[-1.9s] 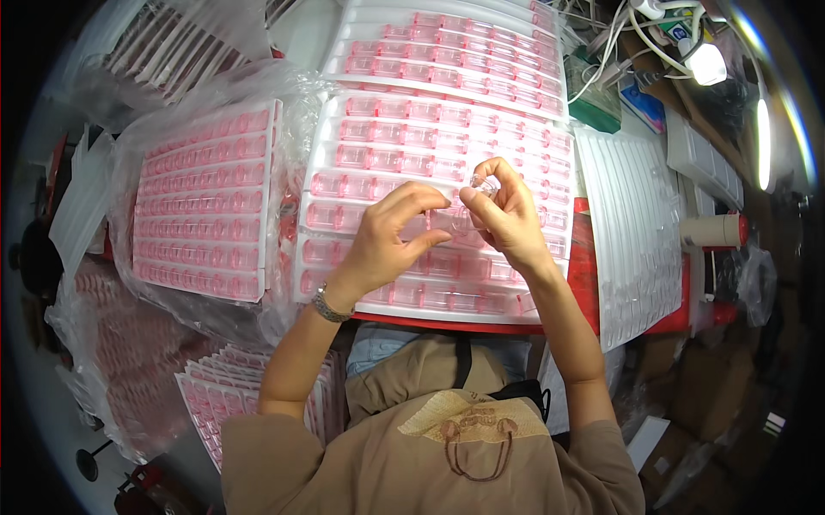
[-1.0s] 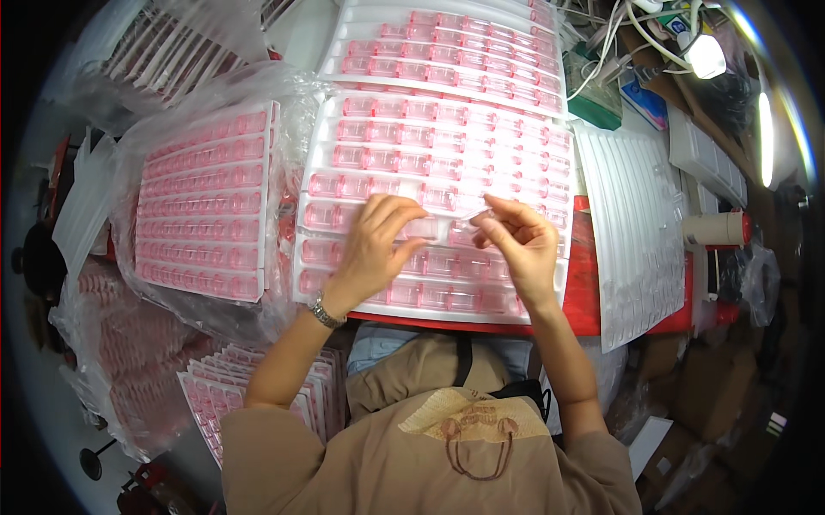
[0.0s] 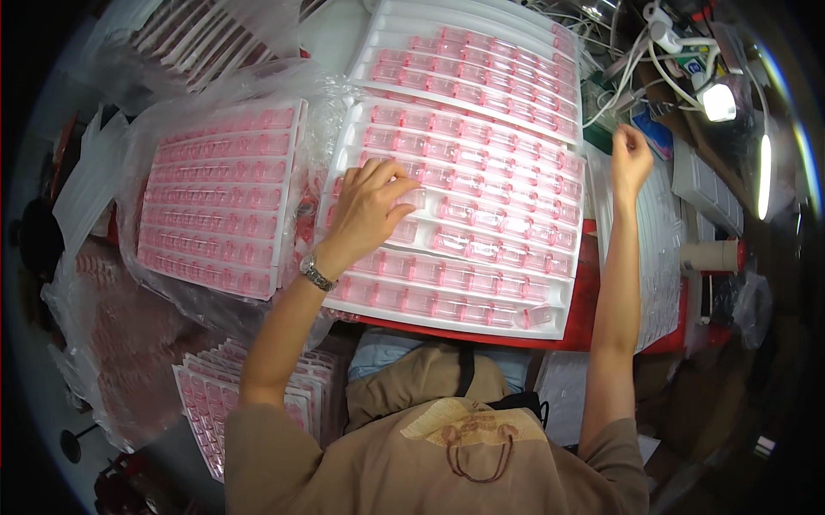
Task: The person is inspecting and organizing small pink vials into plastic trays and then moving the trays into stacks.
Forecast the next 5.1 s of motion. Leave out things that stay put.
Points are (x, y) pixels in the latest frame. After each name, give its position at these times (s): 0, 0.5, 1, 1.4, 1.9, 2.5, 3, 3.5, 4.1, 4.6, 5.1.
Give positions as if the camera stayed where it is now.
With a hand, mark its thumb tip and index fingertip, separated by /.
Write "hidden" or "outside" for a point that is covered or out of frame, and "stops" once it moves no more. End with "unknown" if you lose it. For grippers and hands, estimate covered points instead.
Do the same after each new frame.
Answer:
pink vial: (411, 200) (426, 228) (417, 206) (417, 206) (417, 206) (417, 206) (417, 206) hidden hidden hidden hidden
pink vial: (402, 232) (402, 232) (402, 232) (388, 237) (423, 250) (415, 236) (415, 236) hidden hidden hidden hidden
pink vial: hidden hidden hidden hidden hidden (372, 198) (372, 198) (394, 215) (395, 201) (395, 201) hidden
clear plastic insert: hidden hidden hidden hidden hidden hidden hidden hidden hidden (618, 164) (476, 204)
left hand: (411, 212)/(419, 188) (428, 242)/(435, 219) (389, 238)/(398, 214) (381, 246)/(386, 220) (421, 257)/(420, 237) (379, 225)/(370, 210) (316, 215)/(309, 216) (390, 234)/(393, 206) (375, 226)/(379, 199) (372, 243)/(372, 218) (384, 240)/(386, 217)
right hand: (611, 130)/(612, 126) (507, 213)/(522, 180) (658, 245)/(666, 238) (536, 210)/(540, 199) (448, 253)/(447, 226) (641, 231)/(650, 226) (666, 231)/(670, 226) (434, 220)/(429, 205) (661, 196)/(669, 204) (614, 167)/(621, 153) (474, 214)/(468, 181)

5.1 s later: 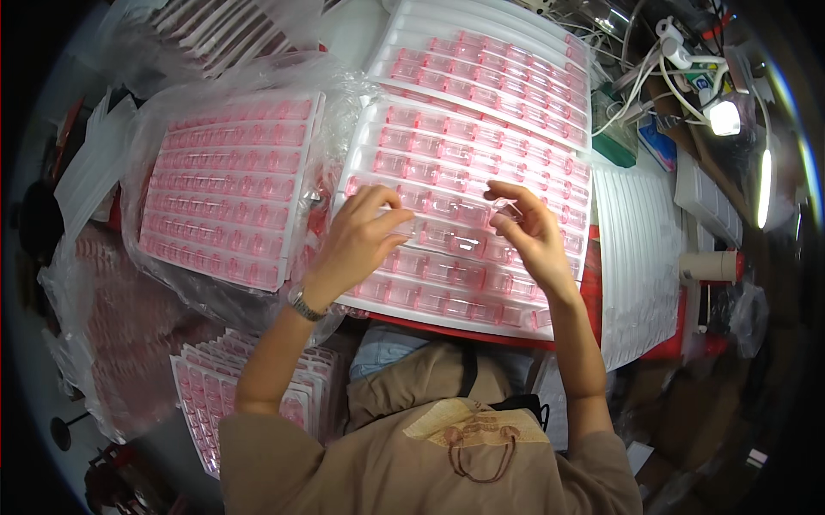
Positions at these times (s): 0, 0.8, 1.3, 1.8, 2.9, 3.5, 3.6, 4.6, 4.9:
pink vial: hidden (419, 235) (372, 192) hidden hidden hidden hidden hidden hidden
pink vial: hidden (358, 220) (358, 220) (405, 244) (377, 223) hidden hidden hidden hidden
pink vial: hidden hidden hidden hidden hidden (555, 294) (554, 294) (538, 303) (536, 287)
clear plastic insert: hidden hidden hidden hidden hidden (570, 282) (570, 285) (544, 298) hidden
left hand: (404, 236)/(408, 212) (415, 259)/(424, 231) (350, 208)/(363, 183) (403, 264)/(407, 232) (509, 286)/(517, 266) (543, 301)/(550, 283) (544, 300)/(550, 282) (540, 308)/(544, 286) (537, 298)/(545, 280)
right hand: (495, 215)/(491, 183) (413, 234)/(456, 242) (663, 236)/(665, 226) (480, 239)/(482, 205) (660, 237)/(665, 228) (571, 292)/(578, 274) (568, 297)/(576, 277) (552, 294)/(560, 291) (612, 317)/(615, 300)

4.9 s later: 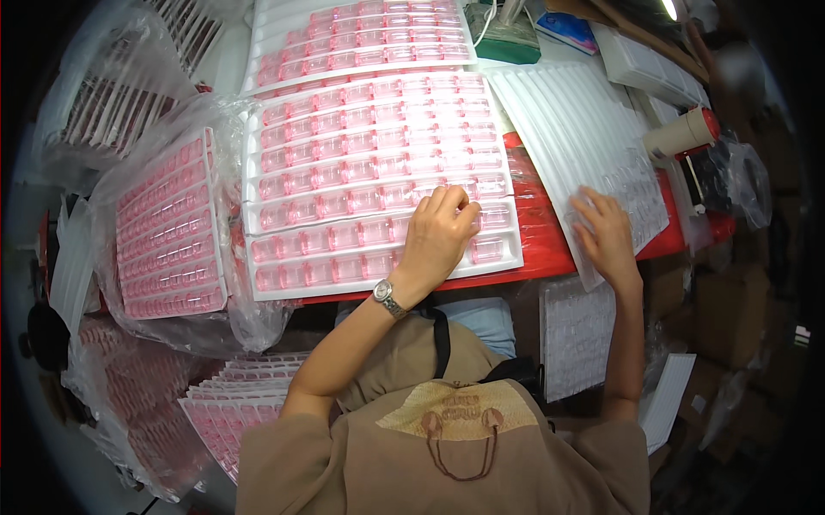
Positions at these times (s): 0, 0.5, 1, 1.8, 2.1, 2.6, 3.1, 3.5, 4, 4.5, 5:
pink vial: hidden hidden hidden hidden hidden (408, 227) (448, 251) (433, 221) (435, 224) (435, 224) hidden
pink vial: hidden hidden hidden hidden hidden (414, 261) (422, 261) (429, 260) (439, 259) stops
left hand: (474, 231)/(475, 209) (486, 263)/(483, 241) (493, 266)/(488, 244) (478, 272)/(469, 248) (473, 268)/(472, 245) (416, 240)/(416, 214) (455, 264)/(454, 234) (440, 240)/(438, 215) (439, 281)/(430, 251) (412, 250)/(407, 222) (417, 262)/(415, 235)
right hand: (579, 226)/(576, 206) (536, 229)/(538, 233) (529, 234)/(529, 244) (492, 243)/(499, 238) (594, 238)/(599, 225) (596, 262)/(604, 253) (478, 244)/(478, 234) (613, 208)/(616, 197) (469, 251)/(474, 239) (614, 189)/(618, 180) (439, 239)/(441, 235)

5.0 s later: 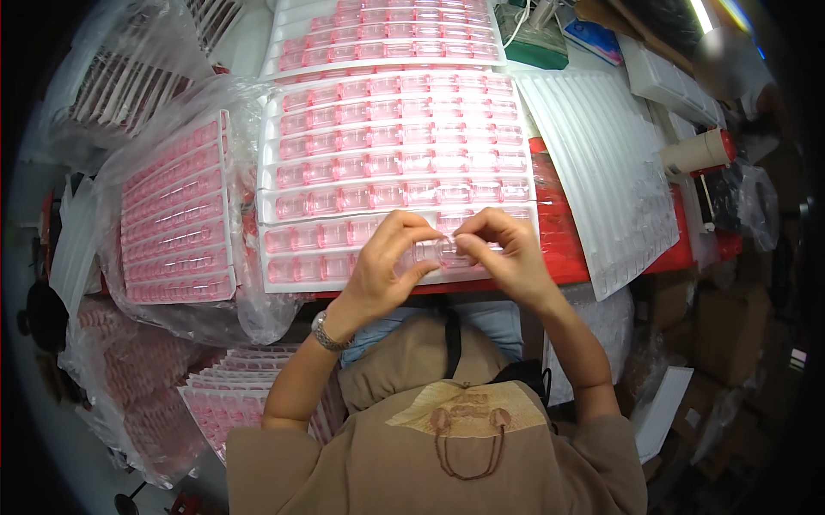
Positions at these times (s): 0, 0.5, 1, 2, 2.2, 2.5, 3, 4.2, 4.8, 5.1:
pink vial: (432, 252) (421, 228) (419, 226) (419, 226) (419, 226) (419, 226) (419, 226) hidden hidden hidden
pink vial: hidden hidden (396, 258) (442, 267) (444, 262) (427, 264) (422, 261) (422, 261) hidden hidden
pink vial: hidden hidden hidden (361, 232) (361, 232) (361, 232) (362, 230) (385, 229) (385, 229) hidden
pink vial: hidden hidden hidden hidden hidden hidden (366, 263) (364, 265) (375, 272) (392, 259)
left hand: (434, 262)/(433, 235) (424, 245)/(420, 219) (392, 274)/(391, 249) (445, 279)/(439, 251) (447, 280)/(438, 251) (419, 279)/(421, 254) (364, 242)/(360, 219) (375, 276)/(373, 251) (382, 288)/(380, 263) (397, 276)/(397, 253)
right hand: (458, 240)/(461, 236) (637, 214)/(651, 200) (709, 337)/(703, 338) (551, 239)/(556, 208) (466, 297)/(467, 265) (634, 200)/(643, 184) (640, 194)/(643, 190) (568, 224)/(563, 216) (415, 240)/(418, 214) (403, 234)/(396, 214)

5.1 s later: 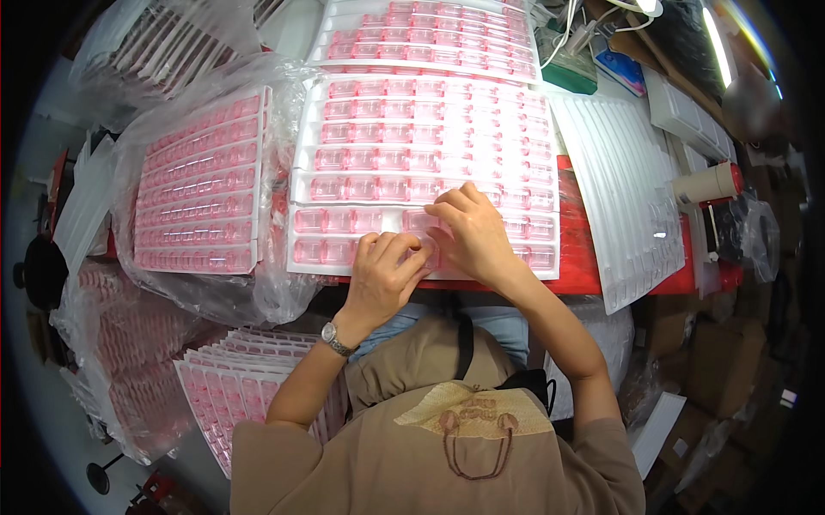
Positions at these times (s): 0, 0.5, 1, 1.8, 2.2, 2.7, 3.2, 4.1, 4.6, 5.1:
grey desk lamp marked 188: (634, 4) (634, 4) (634, 4) (634, 4) (634, 4) (634, 4) (634, 4) outside outside hidden
left hand: (425, 272)/(429, 249) (419, 251)/(408, 220) (398, 178)/(391, 148) (369, 125)/(365, 108) (335, 161)/(333, 151) (349, 171)/(351, 163) outside outside outside outside
right hand: (435, 233)/(431, 212) (469, 236)/(470, 224) (565, 200)/(565, 190) (652, 68)/(644, 60) (654, 11)/(654, 10) (644, 26)/(650, 16) (642, 25)/(648, 14) (642, 23)/(647, 12) (676, 59)/(698, 48) unknown

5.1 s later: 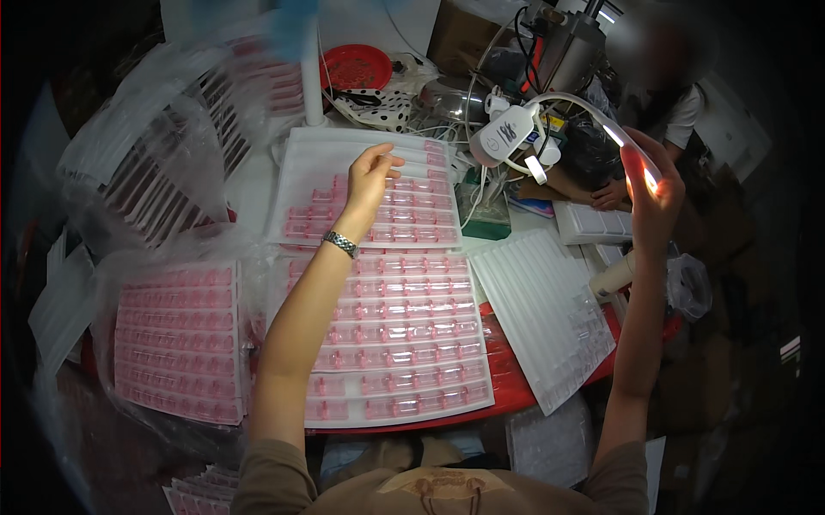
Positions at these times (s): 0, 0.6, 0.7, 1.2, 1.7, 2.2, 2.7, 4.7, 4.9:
grey desk lamp marked 188: (503, 135) (490, 174) stops
slim white gooseneck lamp: (641, 162) (605, 197) (613, 206) (613, 206) (613, 206) (613, 206) (613, 206) hidden hidden
white tray partly filled with pink vials: (365, 187) (365, 187) (365, 187) (367, 193) (348, 201) (348, 201) (338, 188) stops
white power cable: hidden hidden hidden (480, 172) (480, 172) (480, 172) (481, 163) (505, 163) (490, 212)
left hand: (388, 155)/(394, 147) (362, 182)/(366, 176) (366, 190)/(368, 183) (280, 206)/(275, 207) (256, 222)/(252, 228) (257, 226)/(255, 231) (270, 184)/(258, 167) (464, 92)/(475, 100) (454, 181)/(462, 172)
right hand: (625, 149)/(627, 133) (639, 220)/(627, 192) (641, 243)/(613, 213) (430, 228)/(429, 228) (485, 173)/(490, 163) (492, 153)/(521, 135) (520, 161)/(510, 151) (498, 191)/(488, 203) (450, 236)/(445, 245)

